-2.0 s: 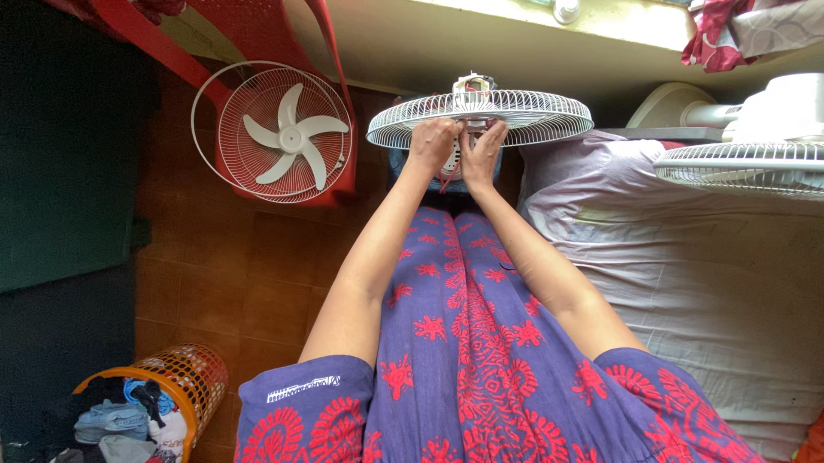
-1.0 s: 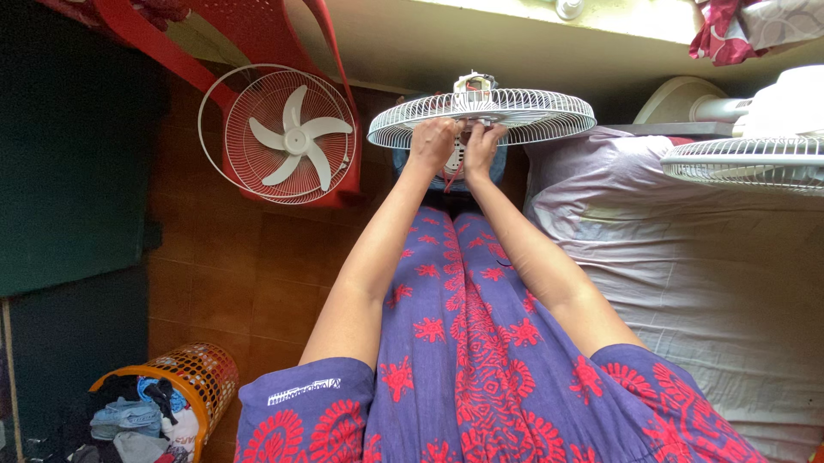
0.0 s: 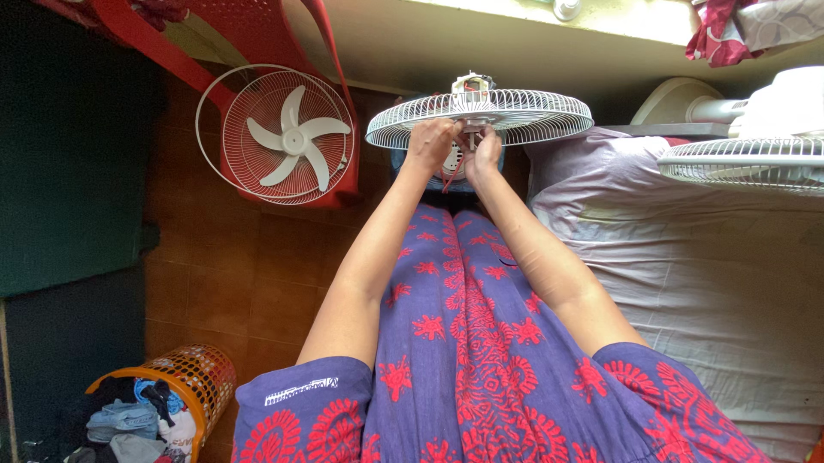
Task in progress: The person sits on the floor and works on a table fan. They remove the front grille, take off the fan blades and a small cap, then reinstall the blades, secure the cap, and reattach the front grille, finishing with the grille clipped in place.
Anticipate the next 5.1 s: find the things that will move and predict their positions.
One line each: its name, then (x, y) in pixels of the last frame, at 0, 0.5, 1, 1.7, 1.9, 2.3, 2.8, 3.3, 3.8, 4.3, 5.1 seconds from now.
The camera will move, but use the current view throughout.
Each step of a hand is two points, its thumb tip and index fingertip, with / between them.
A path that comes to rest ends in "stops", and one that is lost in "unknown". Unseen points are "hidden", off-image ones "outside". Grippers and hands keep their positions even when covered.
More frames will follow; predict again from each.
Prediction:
left hand: (459, 122)/(463, 124) (461, 122)/(458, 128) (458, 124)/(460, 127) (463, 122)/(461, 128) (458, 127)/(461, 126) (453, 125)/(461, 124) (448, 128)/(461, 114) (401, 105)/(395, 58) (404, 104)/(432, 79) stops
right hand: (490, 114)/(477, 110) (494, 109)/(493, 117) (483, 111)/(486, 114) (490, 113)/(466, 113) (486, 114)/(457, 116) (484, 114)/(487, 113) (481, 112)/(463, 113) (483, 101)/(469, 102) stops

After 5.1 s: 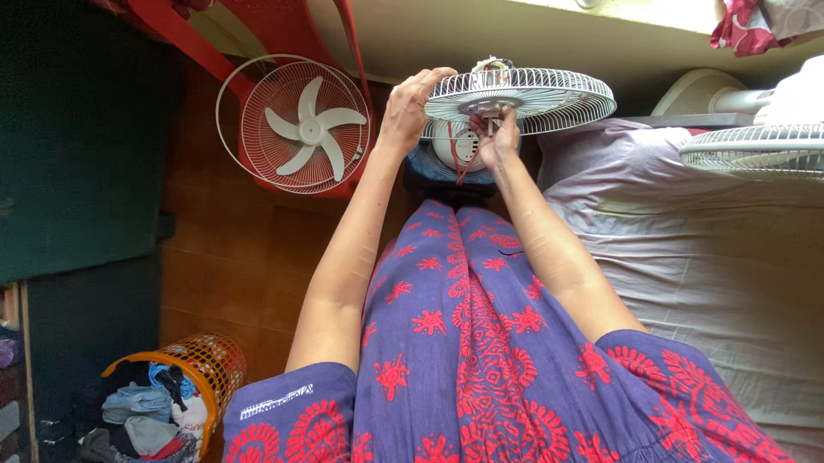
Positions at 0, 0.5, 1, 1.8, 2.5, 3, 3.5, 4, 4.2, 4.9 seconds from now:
left hand: (426, 91)/(451, 71) (423, 92)/(450, 70) (430, 90)/(448, 72) (495, 95)/(509, 59) (496, 98)/(511, 64) (401, 109)/(413, 67) (410, 107)/(406, 62) (484, 89)/(497, 57) (486, 92)/(498, 60) (480, 95)/(491, 61)
right hand: (510, 93)/(491, 95) (491, 97)/(517, 91) (492, 94)/(528, 86) (488, 99)/(499, 97) (492, 101)/(498, 101) (585, 97)/(623, 74) (593, 104)/(622, 104) (493, 96)/(495, 99) (494, 97)/(497, 100) (502, 108)/(507, 105)

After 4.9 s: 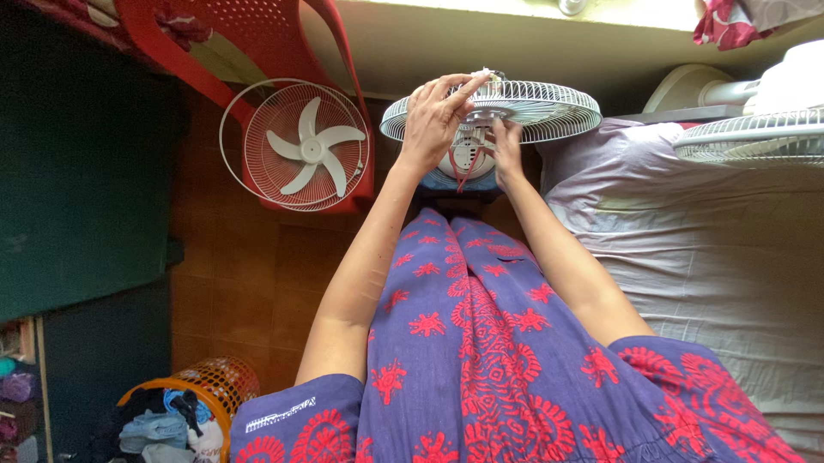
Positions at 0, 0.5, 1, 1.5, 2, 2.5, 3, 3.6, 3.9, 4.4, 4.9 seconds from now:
left hand: (474, 105)/(482, 72) (418, 123)/(403, 89) (428, 116)/(408, 82) (476, 120)/(492, 70) (463, 124)/(493, 83) (431, 142)/(438, 79) (403, 147)/(403, 87) (400, 188)/(381, 135) (400, 194)/(382, 142) (400, 203)/(377, 165) (361, 200)/(348, 177)
right hand: (496, 115)/(500, 112) (545, 133)/(594, 89) (553, 123)/(600, 77) (481, 95)/(477, 95) (486, 99)/(491, 103) (570, 118)/(624, 103) (550, 134)/(599, 89) (526, 163)/(565, 118) (511, 171)/(529, 127) (510, 182)/(517, 143) (459, 190)/(461, 151)

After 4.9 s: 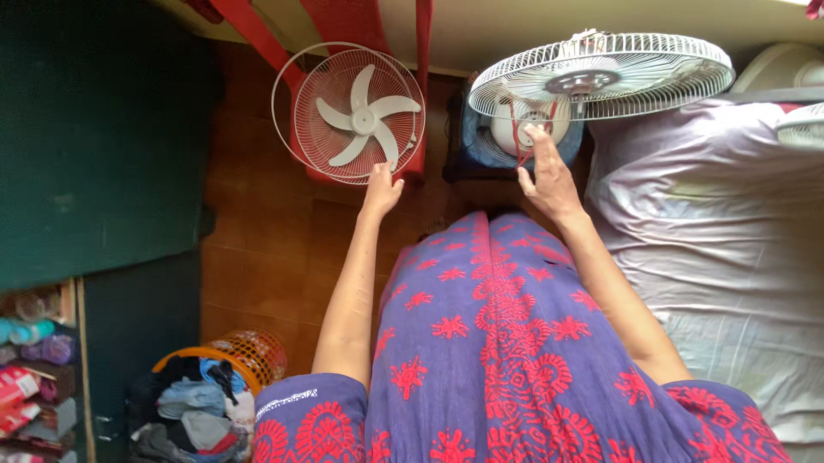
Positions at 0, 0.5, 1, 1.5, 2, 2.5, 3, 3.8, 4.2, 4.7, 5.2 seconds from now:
white five-blade fan propeller: (364, 121) (364, 121) (364, 121) (364, 121) (364, 121) (364, 121) (361, 122) (511, 103) (600, 162) (623, 162) (595, 162)
white rear fan grille: (592, 78) (592, 78) (597, 81) (572, 103) stops
left hand: (407, 176)/(393, 152) (502, 125)/(499, 72) (549, 91)/(567, 50) (523, 121)/(509, 49) (413, 172)/(384, 162) (406, 197)/(379, 174) (390, 180)/(371, 166) (455, 111)/(464, 102) (533, 147)/(540, 140) (538, 177)/(558, 155) (500, 169)/(539, 137)
right hand: (523, 168)/(532, 126) (603, 101)/(605, 100) (579, 82)/(571, 93) (560, 101)/(582, 100) (453, 160)/(449, 152) (396, 177)/(404, 168) (393, 159)/(393, 157) (573, 145)/(562, 140) (575, 176)/(599, 165) (560, 171)/(596, 154) (535, 171)/(545, 163)

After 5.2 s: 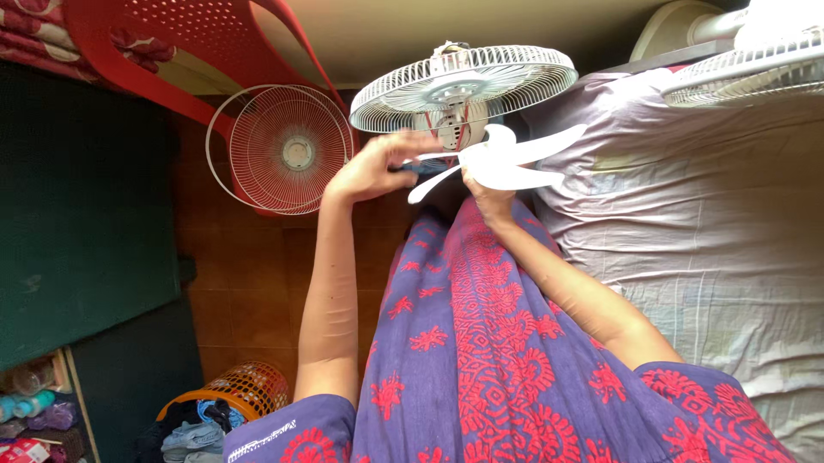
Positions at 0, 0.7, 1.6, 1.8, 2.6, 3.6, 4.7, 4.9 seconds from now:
white five-blade fan propeller: (489, 162) (469, 155) (469, 132) (467, 129) (469, 128) (469, 117) (469, 106) (469, 103)
white rear fan grille: (461, 89) (467, 86) (467, 89) (467, 90) (471, 91) (474, 80) stops
left hand: (410, 182)/(439, 146) (451, 84)/(466, 54) (450, 115)/(464, 76) (450, 117)/(465, 77) (453, 121)/(471, 76) (449, 87)/(474, 40) (456, 81)/(483, 32) (457, 81)/(483, 31)
right hand: (465, 171)/(473, 161) (457, 161)/(486, 144) (453, 162)/(479, 139) (449, 163)/(472, 141) (459, 156)/(486, 141) (454, 123)/(518, 97) (463, 91)/(512, 83) (459, 98)/(507, 82)

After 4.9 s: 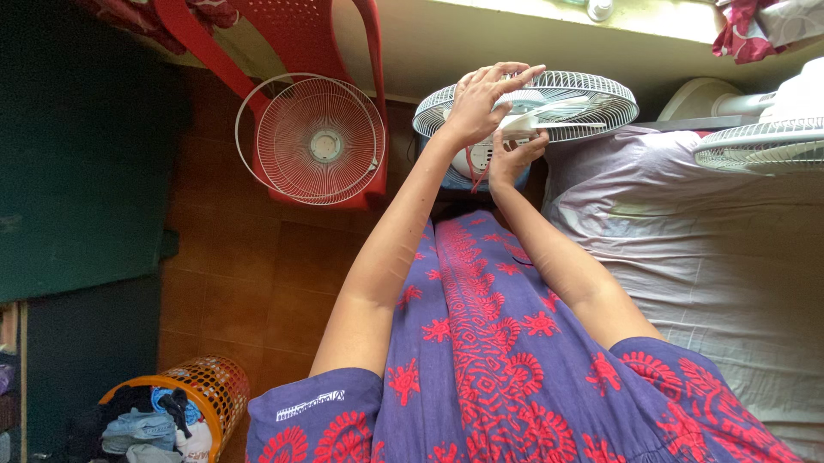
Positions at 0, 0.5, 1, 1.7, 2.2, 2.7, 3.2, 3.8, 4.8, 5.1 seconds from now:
white five-blade fan propeller: (518, 126) (517, 128) (507, 125) (499, 126) (496, 129) (499, 130) (499, 129) (504, 125) hidden hidden
small white blade cap: (600, 8) (600, 8) (600, 8) (600, 8) (600, 8) (600, 8) (600, 8) (600, 8) (580, 43) (601, 23)
white rear fan grille: (525, 105) (522, 107) (516, 108) (515, 110) (515, 110) (515, 110) (515, 110) (513, 112) (507, 152) (508, 147)
left hand: (505, 105)/(542, 65) (489, 111)/(536, 73) (486, 117)/(525, 74) (457, 133)/(422, 81) (455, 130)/(413, 94) (459, 125)/(409, 96) (481, 122)/(460, 93) (495, 126)/(480, 85) (483, 167)/(469, 147) (483, 163)/(473, 142)
right hand: (495, 124)/(543, 118) (510, 121)/(531, 124) (513, 120)/(518, 126) (517, 142)/(530, 129) (513, 138)/(522, 124) (514, 139)/(524, 128) (511, 138)/(521, 125) (506, 142)/(523, 124) (572, 46)/(582, 26) (592, 31)/(605, 14)

